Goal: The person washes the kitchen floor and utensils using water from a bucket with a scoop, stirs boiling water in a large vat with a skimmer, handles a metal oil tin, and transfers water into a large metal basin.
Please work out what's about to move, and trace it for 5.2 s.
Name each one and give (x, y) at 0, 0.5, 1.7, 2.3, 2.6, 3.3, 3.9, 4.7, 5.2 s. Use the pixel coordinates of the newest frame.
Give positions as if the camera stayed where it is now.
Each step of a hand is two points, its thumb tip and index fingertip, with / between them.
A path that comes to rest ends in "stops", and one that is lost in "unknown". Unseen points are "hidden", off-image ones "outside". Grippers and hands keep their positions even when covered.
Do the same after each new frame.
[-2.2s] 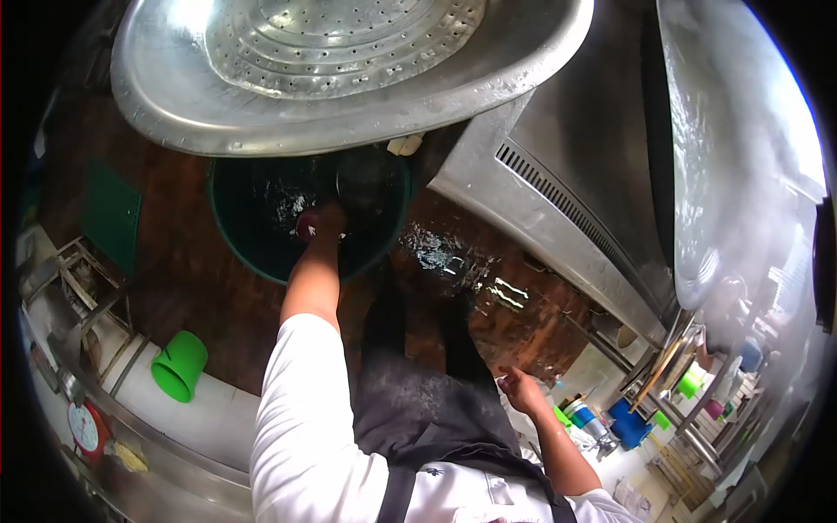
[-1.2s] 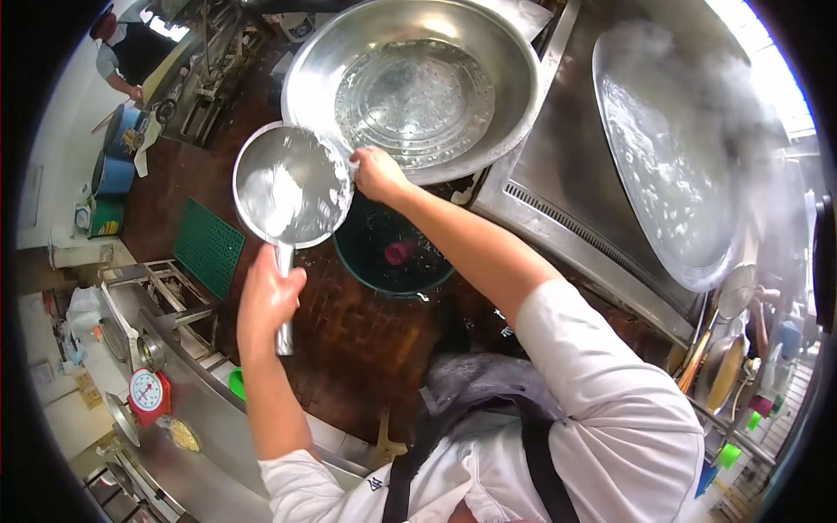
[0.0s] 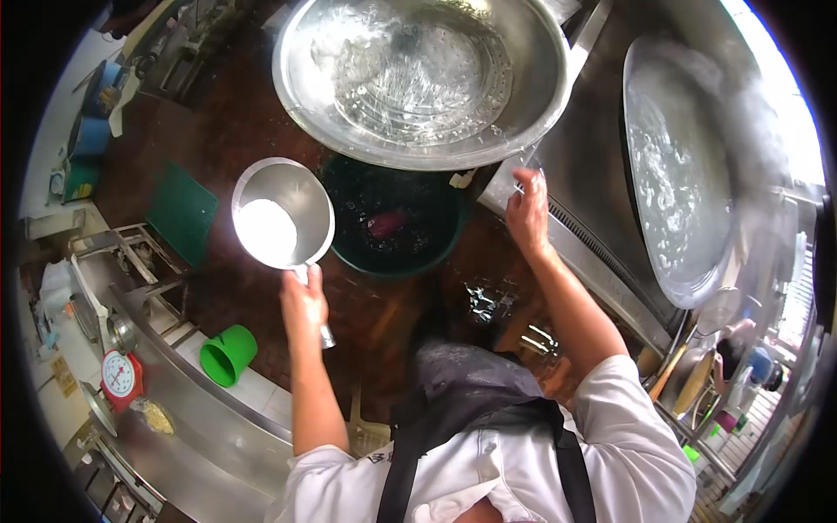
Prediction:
steel water scoop with handle: (282, 216) hidden (264, 201) (446, 121) (580, 169) (658, 246) (723, 345) (730, 446) hidden
left hand: (316, 261)/(303, 260) (387, 208)/(380, 204) (292, 287)/(280, 275) (407, 222)/(384, 200) (522, 238)/(510, 211) (611, 279)/(605, 270) (678, 356)/(677, 345) (680, 410)/(685, 390) (657, 411)/(659, 392)
right hand: (514, 189)/(512, 164) (489, 212)/(495, 179) (359, 178)/(346, 157) (468, 113)/(471, 113) (548, 181)/(555, 168) (629, 293)/(638, 287) (658, 384)/(681, 357) (728, 432)/(724, 430) (680, 398)/(676, 389)

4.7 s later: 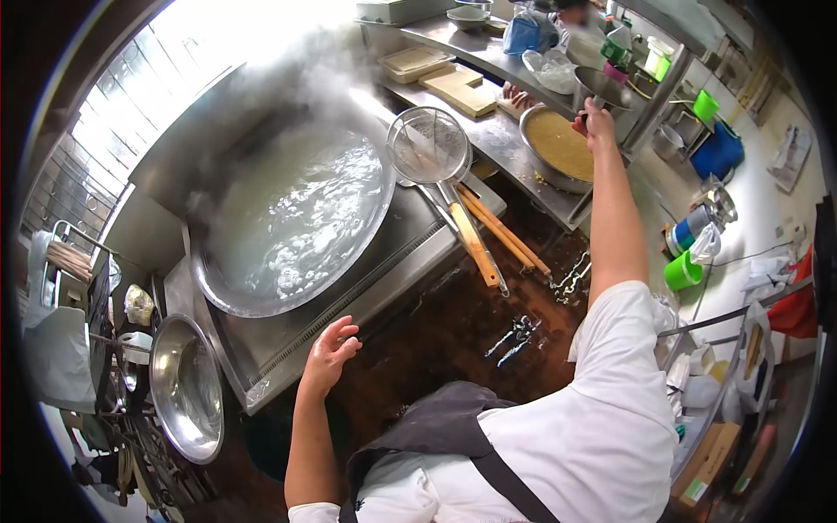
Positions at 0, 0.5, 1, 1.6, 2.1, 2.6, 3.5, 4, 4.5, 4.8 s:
left hand: (356, 340)/(351, 318) (359, 369)/(354, 353) (325, 429)/(293, 429) outside/(308, 520) outside (292, 510)/(286, 507) (279, 449)/(270, 440) (304, 471)/(299, 459) (314, 456)/(307, 441) (339, 408)/(327, 391)
right hand: (582, 100)/(583, 107) (377, 314)/(382, 309) (306, 378)/(289, 344) (311, 487)/(297, 474) (291, 514)/(280, 505) (272, 468)/(263, 462) (284, 409)/(275, 395) (319, 460)/(310, 441) (357, 439)/(344, 419) (397, 380)/(383, 361)

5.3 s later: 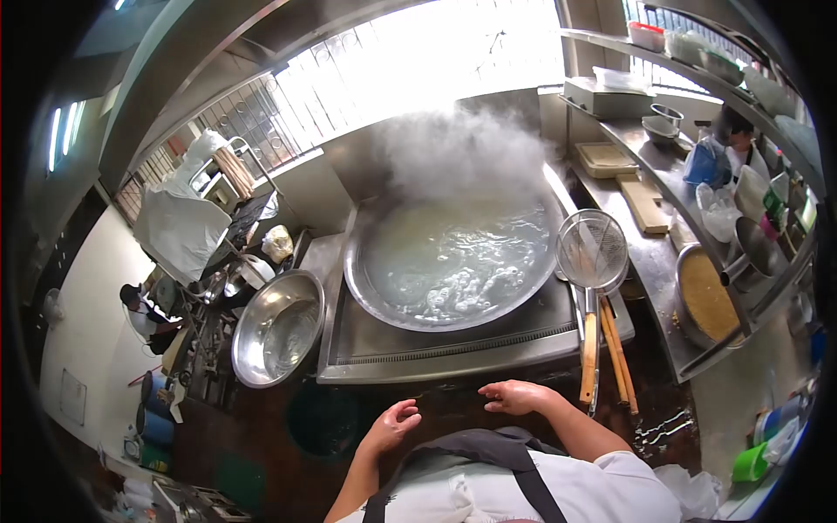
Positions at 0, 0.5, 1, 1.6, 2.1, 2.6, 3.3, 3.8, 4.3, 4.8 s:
left hand: (419, 417)/(413, 402) (378, 504)/(375, 505) (287, 511)/(285, 512) (347, 512)/(343, 512) (399, 522)/(395, 522) (363, 502)/(357, 498) (309, 448)/(302, 426) (317, 447)/(319, 435) (262, 514)/(269, 516) outside
right hand: (487, 410)/(482, 392) (487, 408)/(481, 392) (479, 404)/(471, 390) (478, 401)/(472, 389) (463, 403)/(456, 390) (411, 424)/(410, 409) (357, 441)/(361, 423) (380, 435)/(383, 416) (394, 435)/(394, 417) (399, 440)/(398, 421)

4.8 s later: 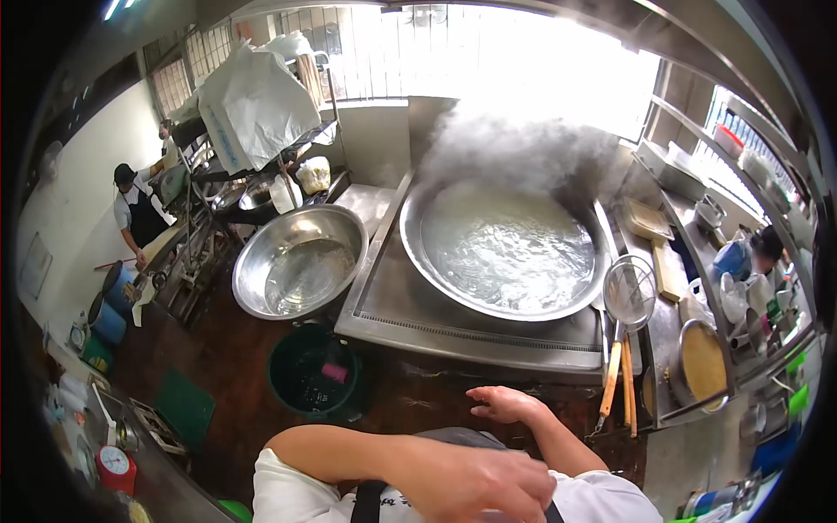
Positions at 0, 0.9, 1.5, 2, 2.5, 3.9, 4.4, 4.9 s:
left hand: outside (487, 510)/(491, 504) (453, 386)/(451, 369) (408, 418)/(402, 396) (405, 421)/(398, 400) stops

